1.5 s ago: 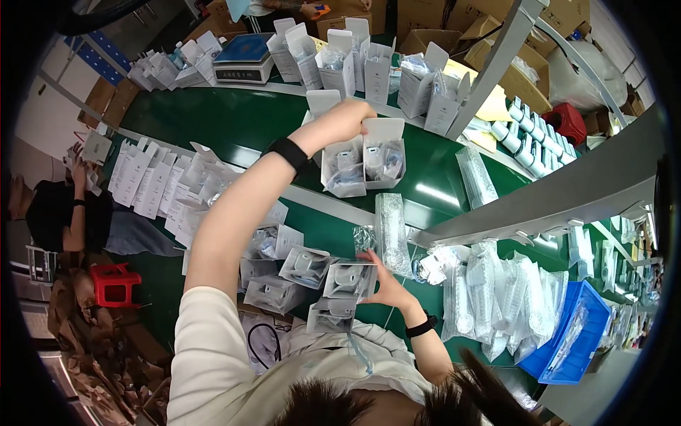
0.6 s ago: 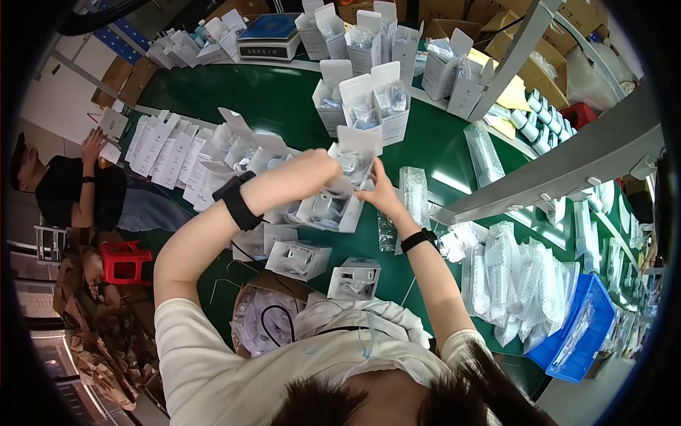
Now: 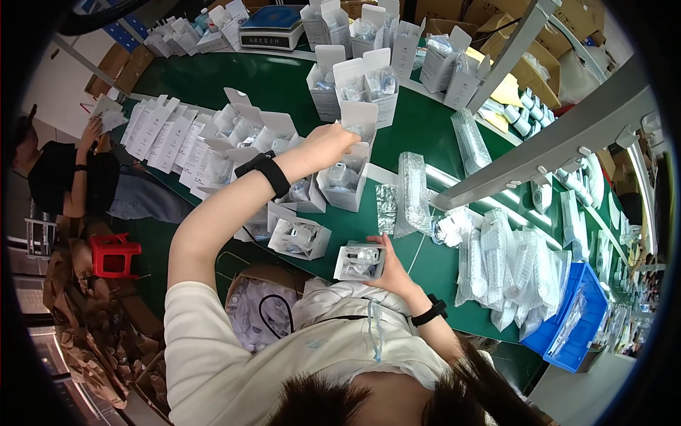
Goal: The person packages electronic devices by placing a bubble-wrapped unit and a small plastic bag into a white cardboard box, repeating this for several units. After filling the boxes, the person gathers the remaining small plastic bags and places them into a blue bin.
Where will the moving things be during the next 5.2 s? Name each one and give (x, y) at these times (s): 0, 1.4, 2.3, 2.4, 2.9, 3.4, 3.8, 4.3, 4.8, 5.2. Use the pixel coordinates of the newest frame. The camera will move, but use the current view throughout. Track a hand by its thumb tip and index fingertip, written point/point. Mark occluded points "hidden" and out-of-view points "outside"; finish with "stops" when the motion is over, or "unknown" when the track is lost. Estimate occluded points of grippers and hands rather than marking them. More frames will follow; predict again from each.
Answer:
open white box: (360, 262) (362, 182) stops
open white box: (343, 181) (310, 177) hidden hidden hidden hidden hidden hidden hidden hidden
bubble-wrapped device: (412, 194) (409, 208) (434, 270) (434, 270) (434, 270) (434, 270) (436, 267) (457, 274) (478, 285) (496, 288)
bubble-wrapped device: (470, 142) (470, 142) (453, 192) (450, 198) (439, 225) (469, 236) (469, 242) hidden hidden hidden
bubble-wrapped device: (541, 194) (541, 194) (520, 176) (521, 181) (569, 215) (514, 271) (516, 273) hidden hidden hidden
left hand: (347, 153)/(348, 146) (340, 272)/(326, 257) (418, 142)/(415, 132) (415, 139)/(414, 133) (401, 218)/(406, 209) (449, 267)/(455, 243) (422, 271)/(414, 245) (438, 263)/(447, 234) (452, 239)/(439, 222) (473, 233)/(456, 214)
right hand: (361, 285)/(381, 228) (403, 224)/(413, 195) (497, 193)/(503, 178) (496, 196)/(501, 181) (539, 218)/(540, 206) (472, 280)/(481, 267) (463, 275)/(474, 258) (501, 318)/(511, 312) (540, 331)/(555, 319) (545, 340)/(559, 327)

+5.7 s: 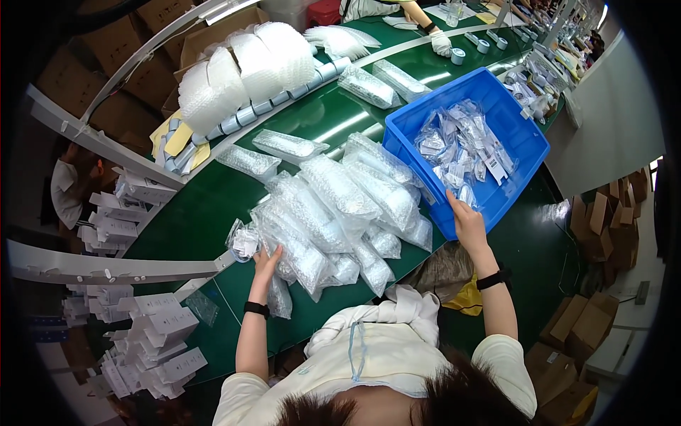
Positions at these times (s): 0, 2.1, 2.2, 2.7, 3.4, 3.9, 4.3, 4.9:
bubble-wrapped device: (249, 162) (221, 255) (222, 258) hidden hidden hidden hidden hidden
bubble-wrapped device: (289, 147) (262, 244) (261, 244) (250, 270) (269, 267) (271, 243) (265, 249) hidden
bubble-wrapped device: (368, 87) (368, 87) (368, 87) (368, 87) (368, 87) (368, 87) (368, 87) (304, 134)
bubble-wrapped device: (401, 81) (401, 81) (401, 81) (401, 81) (401, 81) (401, 81) (401, 81) (340, 128)
left hand: (279, 248)/(266, 239) (242, 255)/(234, 246) (244, 259)/(235, 250) (271, 300)/(259, 285) (262, 307)/(245, 287) (247, 299)/(229, 286) (257, 279)/(239, 257) (320, 147)/(310, 131)
right hand: (458, 213)/(448, 190) (243, 247)/(239, 226) (242, 247)/(239, 225) (251, 280)/(229, 255) (259, 268)/(254, 241) (267, 286)/(258, 271) (308, 258)/(296, 239) (343, 147)/(334, 122)

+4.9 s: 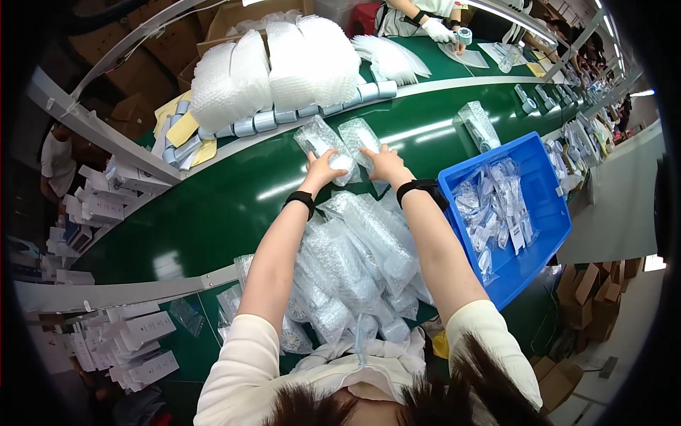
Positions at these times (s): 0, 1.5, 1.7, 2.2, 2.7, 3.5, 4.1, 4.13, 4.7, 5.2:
flat printed white carton: hidden (523, 239) (517, 231) (501, 210) (510, 204) (541, 198) stops
bunch of small plastic bags: (492, 208) (492, 208) (474, 219) (468, 236) (464, 241) (467, 239) (458, 252) (458, 252) (451, 257) (455, 260)
left hand: (345, 174)/(336, 152) (404, 249)/(390, 203) (508, 205)/(502, 179) (484, 202)/(476, 180) (470, 246)/(473, 237) (481, 213)/(487, 198) (451, 229)/(458, 201) (451, 229)/(455, 199) (464, 232)/(440, 212) (477, 229)/(462, 236)
right hand: (370, 180)/(366, 148) (529, 196)/(540, 186) (504, 173)/(515, 167) (490, 219)/(487, 200) (517, 220)/(517, 207) (479, 216)/(489, 204) (472, 268)/(485, 245) (472, 268)/(485, 244) (470, 246)/(474, 255) (476, 241)/(459, 241)

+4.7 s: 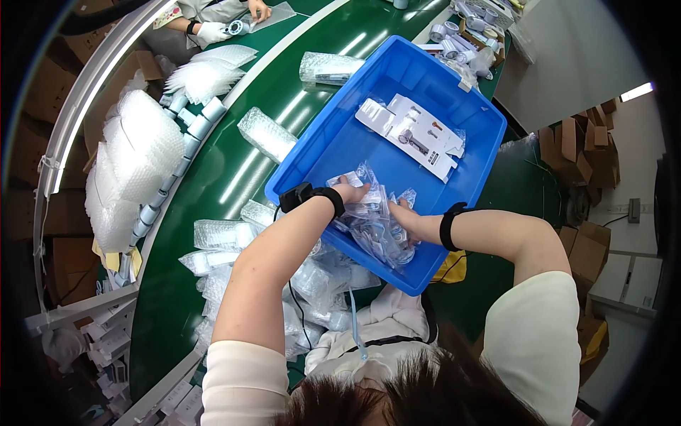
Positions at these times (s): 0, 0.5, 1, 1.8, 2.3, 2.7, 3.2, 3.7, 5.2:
bunch of small plastic bags: (375, 218) (380, 220) (377, 228) (387, 228) (388, 229) (389, 226) (391, 205) (372, 208) (231, 374)
left hand: (371, 188)/(340, 178) (380, 181)/(376, 190) (358, 182)/(371, 194) (392, 189)/(377, 200) (398, 191)/(387, 202) (399, 187)/(390, 202) (417, 154)/(411, 169) (393, 137)/(393, 146) (227, 377)/(200, 370)
right hand: (383, 202)/(401, 201) (390, 190)/(375, 195) (377, 206)/(384, 214) (389, 196)/(376, 215) (395, 197)/(383, 221) (396, 194)/(370, 209) (415, 161)/(381, 167) (401, 139)/(353, 146) (226, 389)/(213, 379)

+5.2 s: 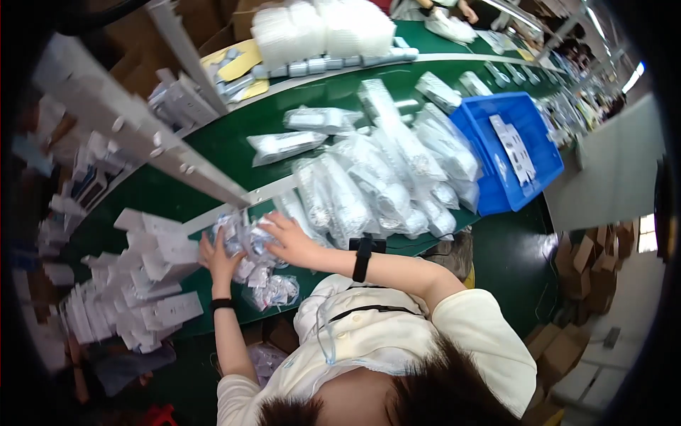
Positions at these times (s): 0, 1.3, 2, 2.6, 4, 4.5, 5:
few small plastic bags: hidden (474, 166) (480, 173) (358, 216) hidden hidden hidden
bubble-wrapped device: (322, 119) (322, 119) (322, 119) (322, 119) (262, 153) (362, 123) hidden
left hand: (244, 255)/(221, 229) (318, 243)/(299, 219) (323, 276)/(298, 262) (211, 256)/(203, 248) (237, 273)/(227, 255) (236, 273)/(226, 256) (243, 275)/(233, 258)
right hand: (270, 247)/(263, 226) (481, 178)/(478, 162) (474, 180)/(473, 173) (361, 222)/(351, 195) (241, 174)/(228, 151) (355, 147)/(372, 102) (333, 161)/(343, 120)

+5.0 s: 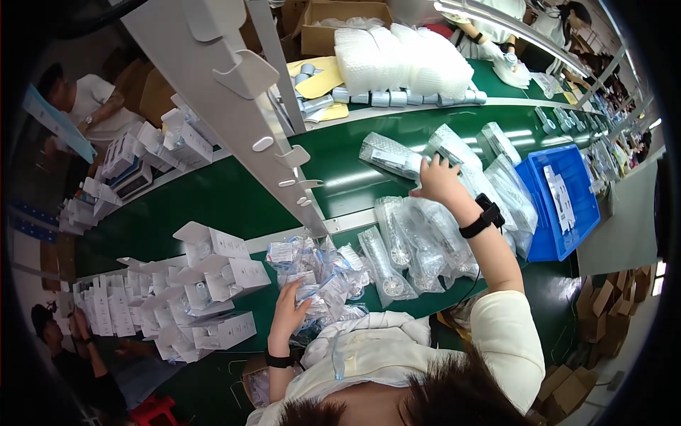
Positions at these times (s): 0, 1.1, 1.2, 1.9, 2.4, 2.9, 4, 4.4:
open white box: (213, 244) (213, 244) (213, 244) (213, 244) (213, 244) (210, 238) (186, 180) (186, 180)
open white box: (236, 278) (236, 278) (236, 278) (236, 278) (236, 278) (236, 278) (241, 277) (238, 158)
pair of open white boxes: hidden hidden hidden (139, 281) (139, 281) (139, 281) (145, 223) (145, 220)
bubble-wrapped device: (392, 157) (413, 160) (416, 154) (383, 257) (346, 282) hidden hidden hidden
left hand: (310, 300)/(301, 282) (306, 304)/(293, 289) (305, 305)/(291, 291) (325, 323)/(313, 291) (305, 346)/(297, 321) (135, 278)/(127, 249) (132, 209)/(130, 208) (132, 212)/(126, 200)
right hand: (414, 200)/(426, 162) (421, 168)/(418, 151) (419, 158)/(417, 140) (393, 238)/(391, 228) (342, 271)/(358, 244) (224, 229)/(217, 217) (260, 298)/(251, 249) (241, 170)/(258, 138)

